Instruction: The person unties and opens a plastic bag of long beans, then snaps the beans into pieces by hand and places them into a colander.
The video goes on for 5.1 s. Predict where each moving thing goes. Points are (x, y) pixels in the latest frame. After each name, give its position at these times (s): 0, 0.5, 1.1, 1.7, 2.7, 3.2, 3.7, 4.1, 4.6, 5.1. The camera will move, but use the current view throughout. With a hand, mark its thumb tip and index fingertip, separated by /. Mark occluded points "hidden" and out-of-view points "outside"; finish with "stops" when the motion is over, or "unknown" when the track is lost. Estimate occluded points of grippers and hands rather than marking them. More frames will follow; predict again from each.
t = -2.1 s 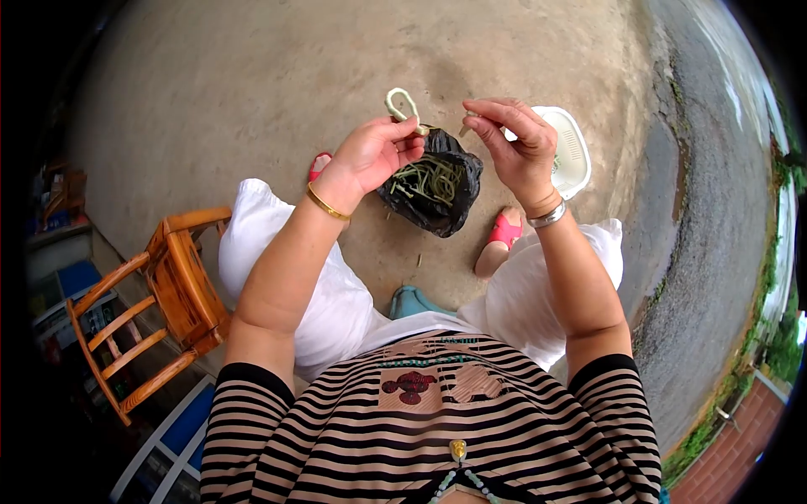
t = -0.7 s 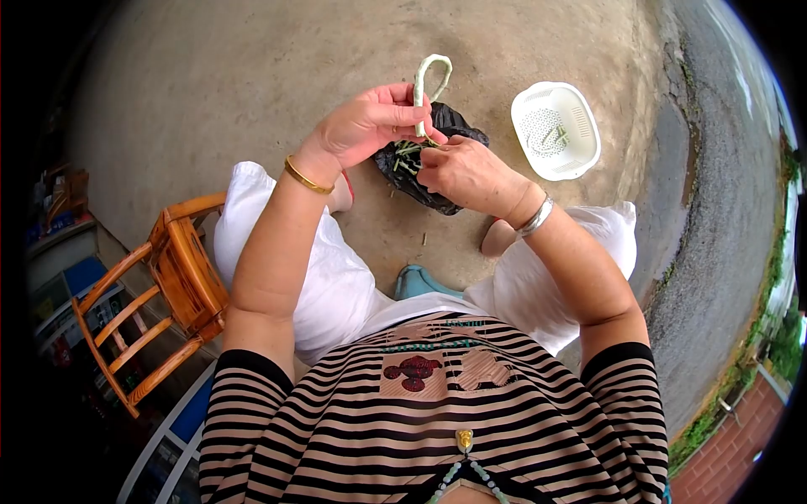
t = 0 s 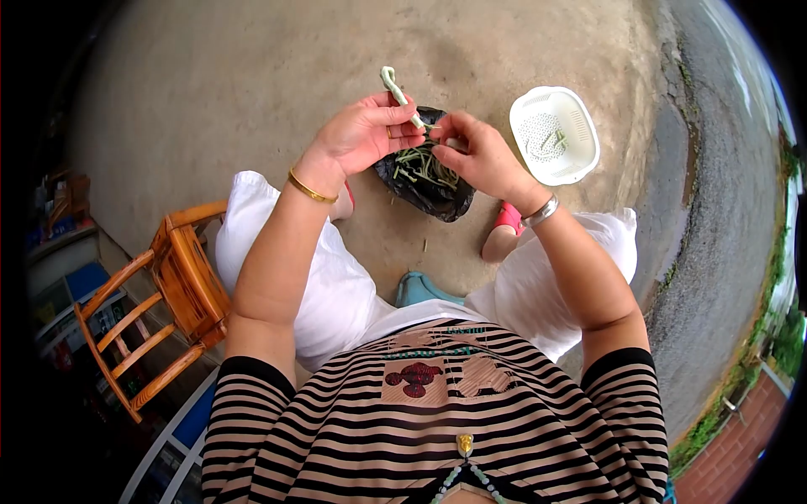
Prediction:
pale green long bean: (395, 89) (420, 76) (425, 80) (411, 96) (389, 101) (382, 106) (386, 105) (397, 100) (407, 102) (417, 94)
handful of snapped bean pieces: hidden hidden hidden hidden hidden (511, 100) (477, 132) (469, 136) (514, 98) (477, 132)
left hand: (405, 105)/(413, 104) (421, 130)/(435, 118) (419, 140)/(436, 119) (418, 140)/(429, 107) (437, 119)/(436, 124) (435, 117)/(435, 118) (424, 112)/(428, 123) (434, 121)/(439, 132) (441, 149)/(442, 153) (443, 155)/(448, 150)
right hand: (440, 151)/(439, 140) (438, 142)/(441, 139) (506, 89)/(505, 92) (430, 168)/(428, 169) (449, 119)/(447, 136) (515, 74)/(507, 84) (443, 140)/(451, 128) (444, 141)/(451, 138) (484, 95)/(488, 100) (446, 132)/(449, 134)

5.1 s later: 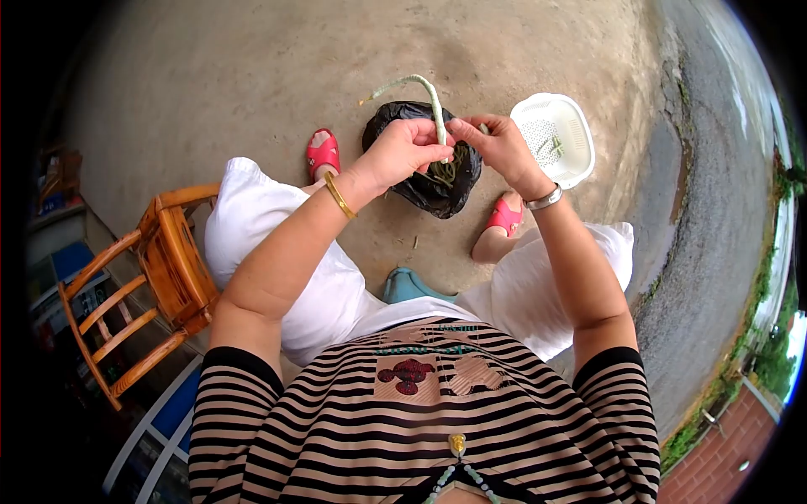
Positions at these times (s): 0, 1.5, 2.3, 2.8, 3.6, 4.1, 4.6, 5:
pale green long bean: (429, 87) (412, 97) (441, 101) (448, 100) (435, 97) (452, 126) (441, 111) (430, 99)
handful of snapped bean pieces: (484, 130) (535, 112) (486, 128) (546, 104) (457, 161) (479, 146) (489, 157) (512, 129)
left hand: (450, 150)/(455, 145) (427, 116)/(431, 120) (448, 136)/(458, 134) (447, 139)/(462, 120) (442, 139)/(451, 112) (459, 158)/(466, 135) (449, 117)/(451, 120) (446, 117)/(451, 115)
right hand: (454, 127)/(455, 130) (545, 78)/(529, 78) (458, 132)/(459, 143) (519, 91)/(517, 100) (446, 173)/(445, 171) (454, 139)/(448, 151) (463, 128)/(457, 144) (507, 101)/(499, 107)

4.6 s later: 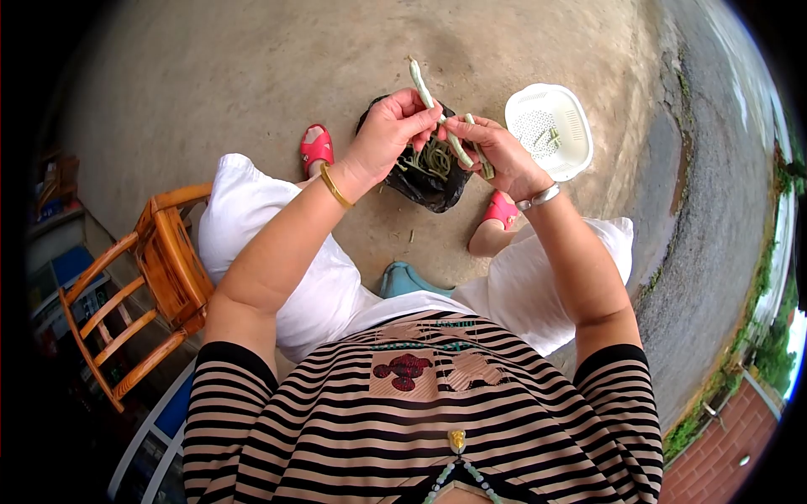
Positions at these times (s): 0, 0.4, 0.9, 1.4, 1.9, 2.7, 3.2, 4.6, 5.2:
pale green long bean: (430, 103) (417, 91) (412, 96) (432, 127) (415, 102) (411, 103) (437, 106) (443, 128) (527, 93)
handful of snapped bean pieces: (480, 150) (504, 120) (464, 127) (470, 118) (435, 201) (441, 184) (477, 123) (477, 134) (555, 105)
left hand: (438, 110)/(440, 113) (434, 110)/(439, 107) (419, 102)/(421, 108) (437, 132)/(437, 140) (419, 104)/(422, 111) (417, 103)/(417, 111) (446, 130)/(445, 127) (428, 120)/(433, 123) (423, 119)/(424, 125)
right hand: (453, 121)/(447, 138) (500, 92)/(492, 98) (438, 130)/(447, 123) (454, 130)/(451, 135) (434, 225)/(423, 209) (428, 193)/(419, 186) (450, 122)/(450, 120) (445, 137)/(453, 124) (556, 71)/(535, 67)

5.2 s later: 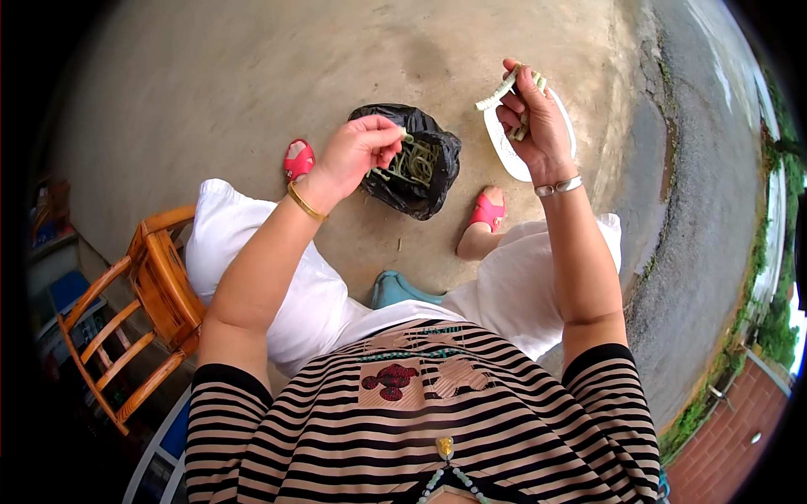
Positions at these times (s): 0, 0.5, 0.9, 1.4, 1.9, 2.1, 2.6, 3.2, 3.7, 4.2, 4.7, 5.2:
black plastic bag of beans: (406, 161) (406, 161) (406, 161) (392, 158) (382, 157) (377, 155) (379, 143) (374, 142) (351, 160) (388, 144) stops
handful of snapped bean pieces: (528, 103) (557, 134) (540, 135) (520, 136) stops
left hand: (396, 129)/(398, 135) (390, 219)/(391, 217) (372, 228)/(378, 229) (349, 158)/(357, 158) (300, 148)/(305, 142) (296, 140)/(302, 135) (287, 128)/(296, 121) (303, 127)/(310, 123) (317, 132)/(319, 130) (322, 138)/(318, 131) (332, 134)/(321, 130) (323, 135)/(320, 122)
right hand: (525, 69)/(503, 67) (566, 112)/(558, 118) (539, 118)/(529, 117) (396, 204)/(396, 205) (390, 212)/(388, 210) (397, 175)/(392, 169) (431, 117)/(430, 103) (421, 127)/(425, 121) (434, 139)/(434, 131) (423, 141)/(430, 130) (422, 138)/(426, 128) (429, 132)/(432, 128)

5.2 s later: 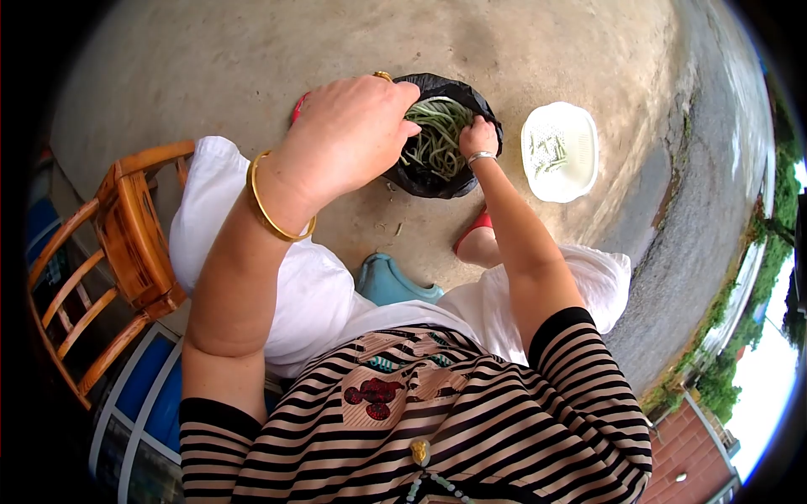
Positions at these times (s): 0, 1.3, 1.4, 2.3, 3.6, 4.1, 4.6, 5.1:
black plastic bag of beans: (441, 137) (431, 145) (430, 147) (439, 163) stops
bunch of long beans: hidden (432, 112) (434, 117) (437, 149) (468, 205) (476, 233) (437, 179) (421, 121)
left hand: (403, 123)/(399, 103) (385, 107)/(374, 93) (384, 111)/(372, 98) (415, 121)/(415, 109) (483, 202)/(488, 218) (496, 108)/(525, 175) (442, 155)/(459, 200) (424, 71)/(432, 129)
right hand: (470, 126)/(472, 123) (437, 119)/(443, 113) (440, 123)/(447, 117) (461, 163)/(464, 155) (503, 163)/(501, 146) (484, 247)/(470, 234) (522, 125)/(513, 110) (461, 137)/(464, 127)

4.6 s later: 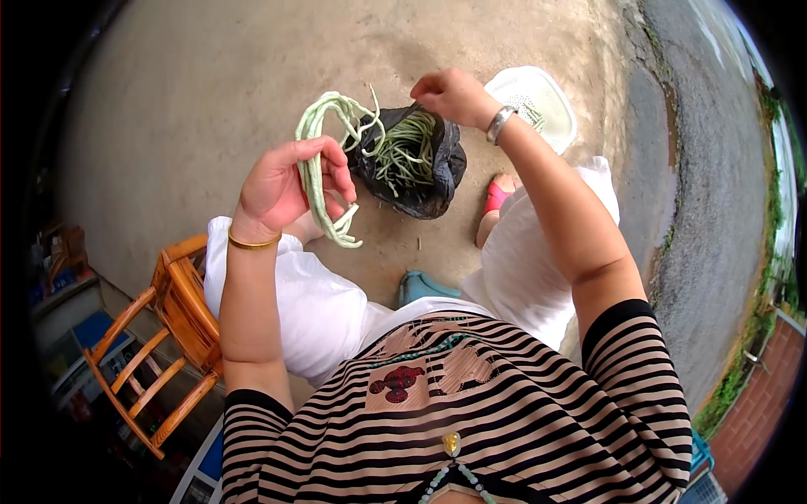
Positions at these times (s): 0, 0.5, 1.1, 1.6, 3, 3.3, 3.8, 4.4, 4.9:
bunch of long beans: (315, 154) (286, 128) (298, 120) (270, 106) (304, 125) (301, 112) (313, 120) (326, 110) (311, 121)
left hand: (312, 140)/(338, 160) (272, 105)/(296, 129) (302, 80)/(319, 82) (276, 67)/(275, 77) (322, 84)/(321, 92) (312, 75)/(313, 84) (308, 76)/(319, 81) (336, 78)/(347, 88) (303, 77)/(317, 85)
right hand: (425, 99)/(417, 93) (387, 133)/(393, 126) (367, 124)/(354, 135) (379, 112)/(357, 137) (350, 177)/(358, 168) (381, 85)/(379, 108) (363, 117)/(376, 125) (366, 88)/(358, 109) (368, 102)/(373, 120)

